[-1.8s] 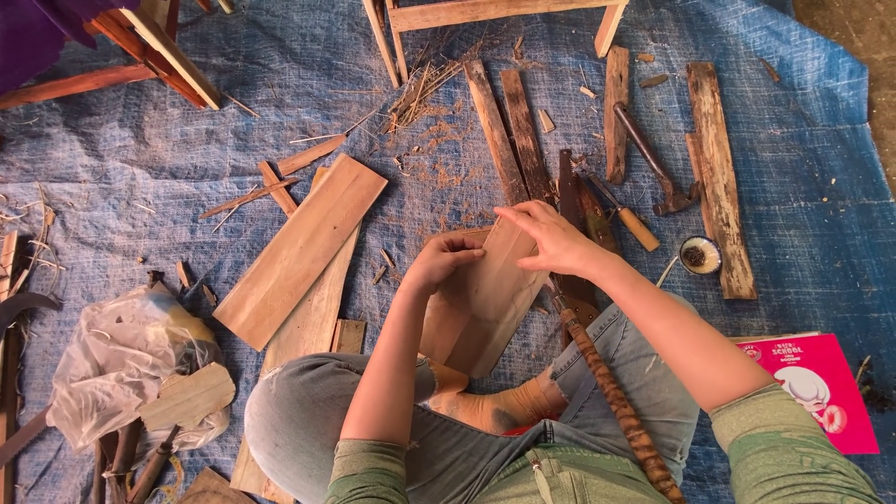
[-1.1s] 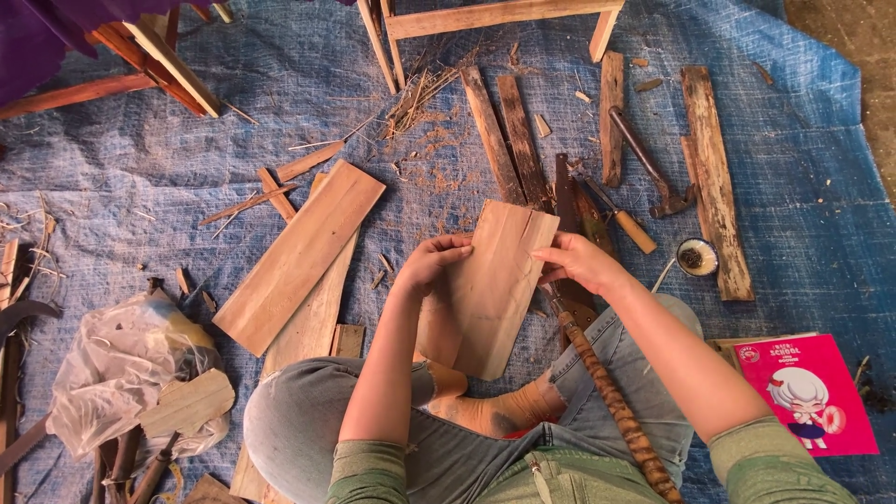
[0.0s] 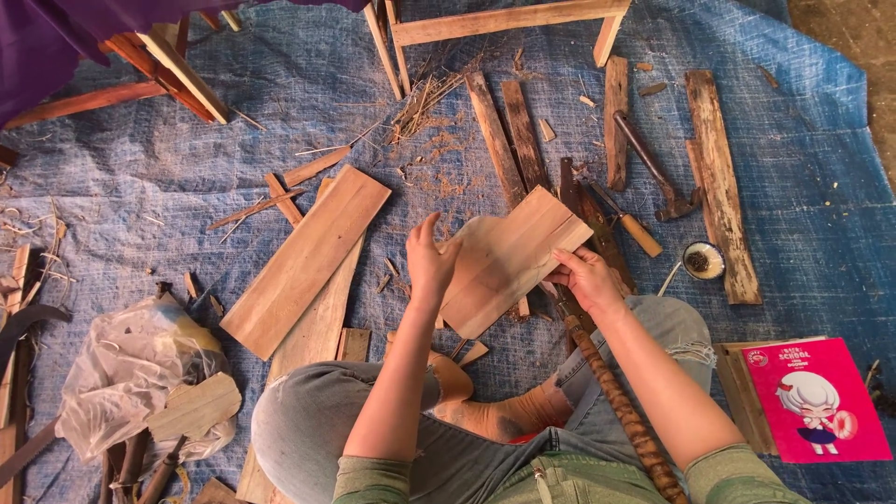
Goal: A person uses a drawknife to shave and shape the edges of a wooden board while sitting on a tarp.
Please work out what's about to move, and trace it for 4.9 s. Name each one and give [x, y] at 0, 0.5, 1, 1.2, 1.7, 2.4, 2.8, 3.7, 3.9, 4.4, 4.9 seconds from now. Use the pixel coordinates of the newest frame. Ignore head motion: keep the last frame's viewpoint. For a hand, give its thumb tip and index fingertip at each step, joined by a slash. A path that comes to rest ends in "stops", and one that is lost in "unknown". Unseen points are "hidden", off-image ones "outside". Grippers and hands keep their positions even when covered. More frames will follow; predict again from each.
notched wooden board: [510, 260] [505, 252] [479, 256] [473, 259] [470, 265] [470, 260] [475, 272] [476, 285] [476, 276] [453, 212] [461, 219]
long-handled hooked knife (billhook): [587, 347] [587, 347] [587, 347] [587, 347] [587, 347] [621, 332] [593, 334] [629, 353] [627, 347] [605, 331] [601, 338]
left hand: [462, 240]/[438, 212] [506, 297]/[516, 253] [496, 281]/[510, 251] [488, 283]/[500, 254] [491, 279]/[499, 259] [489, 264]/[491, 255] [497, 288]/[491, 262] [495, 277]/[486, 260] [478, 243]/[470, 241] [418, 209]/[415, 205] [428, 212]/[424, 196]
right hand: [558, 253]/[556, 250] [558, 249]/[558, 247] [521, 261]/[524, 258] [509, 262]/[513, 260] [517, 281]/[531, 275] [590, 290]/[588, 291] [562, 300]/[564, 308] [607, 306]/[597, 312] [609, 300]/[599, 307] [593, 294]/[582, 299] [591, 300]/[582, 303]

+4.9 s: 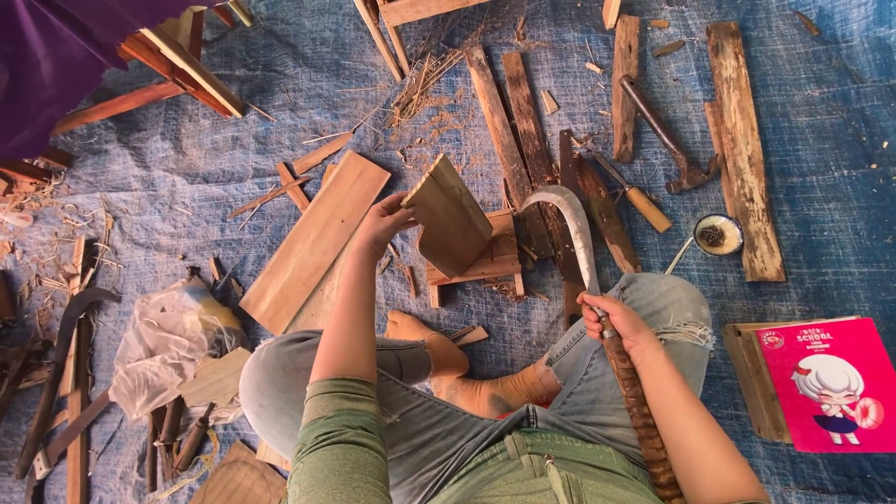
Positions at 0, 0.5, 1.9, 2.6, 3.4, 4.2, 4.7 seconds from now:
notched wooden board: [449, 216] [451, 216] [465, 219] [463, 223] [465, 222] [483, 221] [542, 224]
long-handled hooked knife (billhook): [608, 332] [606, 331] [594, 334] [591, 335] [589, 336] [586, 336] [575, 339]
left hand: [416, 211]/[413, 194] [416, 200]/[416, 186] [454, 208]/[447, 190] [457, 211]/[452, 196] [460, 210]/[454, 196] [421, 215]/[412, 209] [419, 215]/[438, 198]
right hand: [587, 295]/[577, 298] [583, 296]/[574, 298] [569, 302]/[569, 302] [567, 308]/[567, 305] [564, 310]/[565, 308] [553, 295]/[577, 270] [604, 169]/[598, 168]

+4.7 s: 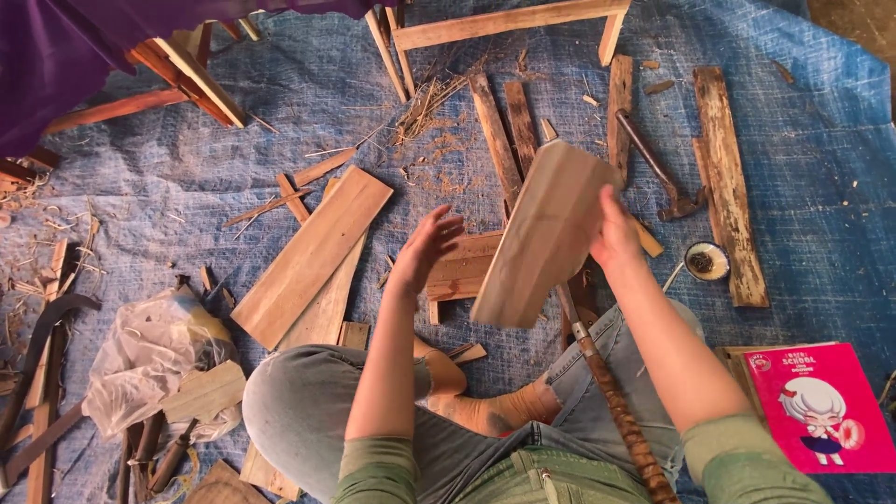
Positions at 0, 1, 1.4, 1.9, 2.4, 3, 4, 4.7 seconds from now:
notched wooden board: [546, 234] [444, 285] [409, 273] [426, 265] [440, 272] [446, 280] [441, 258] [440, 253]
long-handled hooked knife (billhook): [584, 340] [584, 340] [581, 352] [568, 333] [556, 325] [557, 332] [530, 269] [529, 261]
left hand: [432, 220]/[449, 205] [326, 224]/[375, 242] [292, 250]/[334, 255] [333, 235]/[366, 249] [437, 282]/[430, 279] [442, 298]/[449, 298] [423, 268]/[423, 260] [426, 258]/[421, 252]
right hand: [608, 183]/[600, 183] [461, 252]/[457, 243] [561, 343]/[570, 301] [552, 340]/[552, 305] [544, 333]/[549, 312] [549, 354]/[555, 339] [525, 304]/[535, 280] [526, 297]/[537, 273]

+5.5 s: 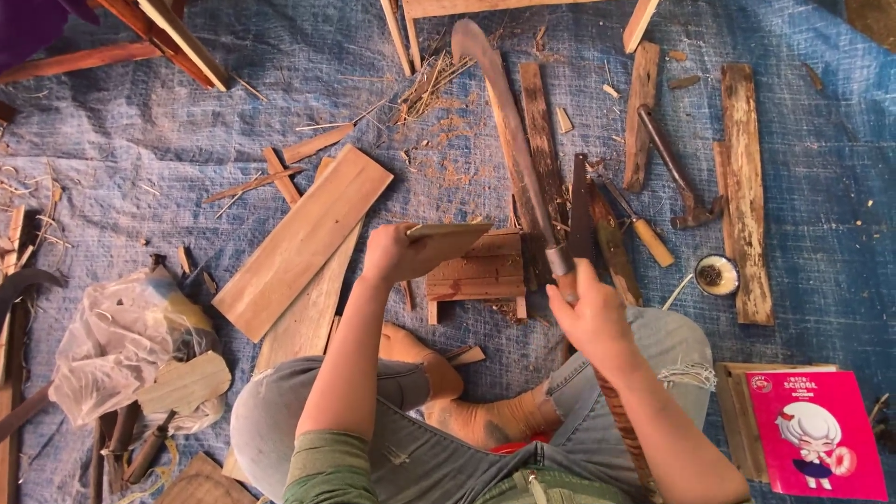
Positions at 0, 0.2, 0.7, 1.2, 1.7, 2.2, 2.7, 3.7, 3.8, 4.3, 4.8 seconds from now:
notched wooden board: [445, 244] [447, 246] [448, 242] [449, 242] [453, 239] [457, 240] [455, 237] [465, 233] [468, 232] [465, 237] [460, 237]
long-handled hooked knife (billhook): [564, 274] [528, 307] [589, 273] [536, 311] [537, 305] [550, 306] [540, 306] [551, 312] [553, 314] [567, 303] [555, 321]
left hand: [429, 245]/[420, 238] [434, 250]/[428, 239] [431, 243]/[424, 236] [435, 242]/[428, 236] [441, 239]/[427, 230] [445, 239]/[437, 230] [446, 239]/[438, 230] [456, 233]/[449, 222] [456, 229]/[448, 222] [456, 236]/[447, 228] [451, 235]/[444, 220]
right hand: [548, 291]/[560, 274] [518, 312]/[529, 311] [566, 293]/[581, 275] [534, 328]/[530, 318] [532, 320]/[539, 311] [542, 328]/[542, 319] [537, 323]/[546, 315] [548, 325]/[556, 322] [545, 327]/[557, 324] [557, 324]/[564, 316] [548, 342]/[549, 335]

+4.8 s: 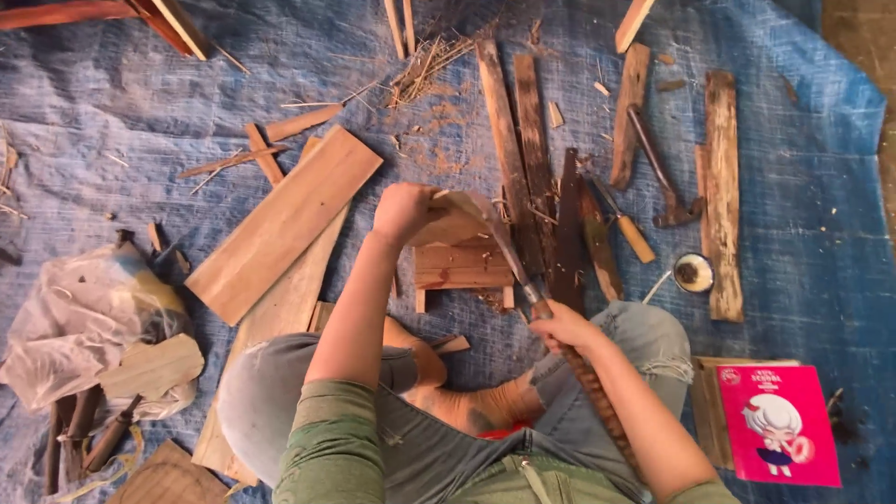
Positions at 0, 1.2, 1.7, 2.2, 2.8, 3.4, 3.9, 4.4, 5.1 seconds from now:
notched wooden board: [451, 218] [450, 217] [462, 217] [454, 221] [475, 279] [450, 215] [446, 212] [440, 225] [426, 215]
long-handled hooked knife (billhook): [539, 305] [544, 300] [544, 310] [544, 309] [554, 333] [537, 293] [550, 270] [563, 305] [526, 293]
left hand: [442, 216]/[435, 201] [440, 213]/[429, 201] [454, 208]/[446, 197] [440, 218]/[436, 200] [477, 331]/[501, 298] [435, 216]/[430, 201] [433, 212]/[429, 193] [420, 220]/[405, 203] [410, 215]/[397, 196]
right hand: [531, 325]/[532, 319] [538, 320]/[540, 314] [538, 329]/[541, 318] [541, 324]/[550, 316] [554, 352]/[562, 330] [530, 308]/[539, 292] [537, 282]/[549, 276] [558, 320]/[554, 310] [519, 309]/[529, 299]

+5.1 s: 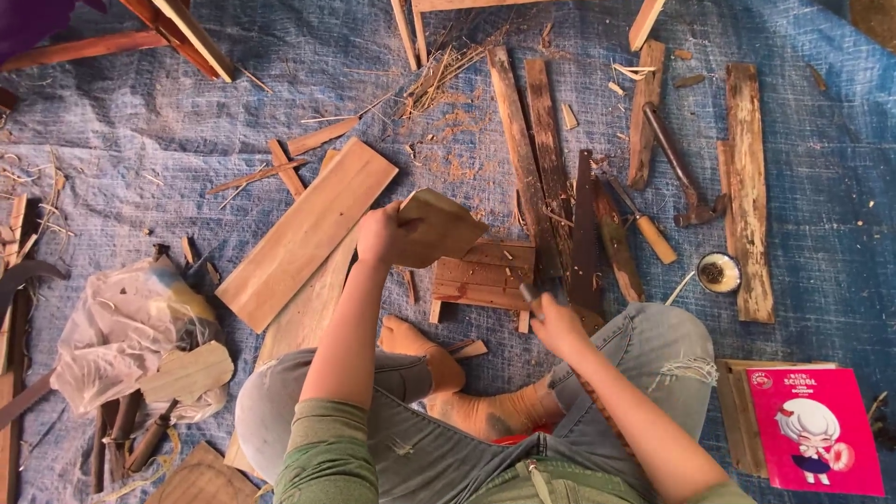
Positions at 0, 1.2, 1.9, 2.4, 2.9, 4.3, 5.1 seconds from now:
notched wooden board: [434, 230] [431, 232] [458, 327] [466, 327] [470, 330] [522, 292] [539, 304]
long-handled hooked knife (billhook): [536, 305] [548, 324] [583, 350] [583, 349] [583, 352] [599, 388] [599, 388]
left hand: [418, 230]/[405, 212] [419, 232]/[406, 214] [452, 381]/[479, 351] [465, 377]/[489, 351] [472, 378]/[495, 351] [497, 308]/[477, 281] [497, 305]/[489, 273]
right hand: [530, 321]/[540, 311] [546, 339]/[557, 317] [568, 366]/[564, 354] [567, 365]/[563, 353] [568, 368]/[565, 356] [560, 322]/[563, 296] [573, 335]/[593, 303]

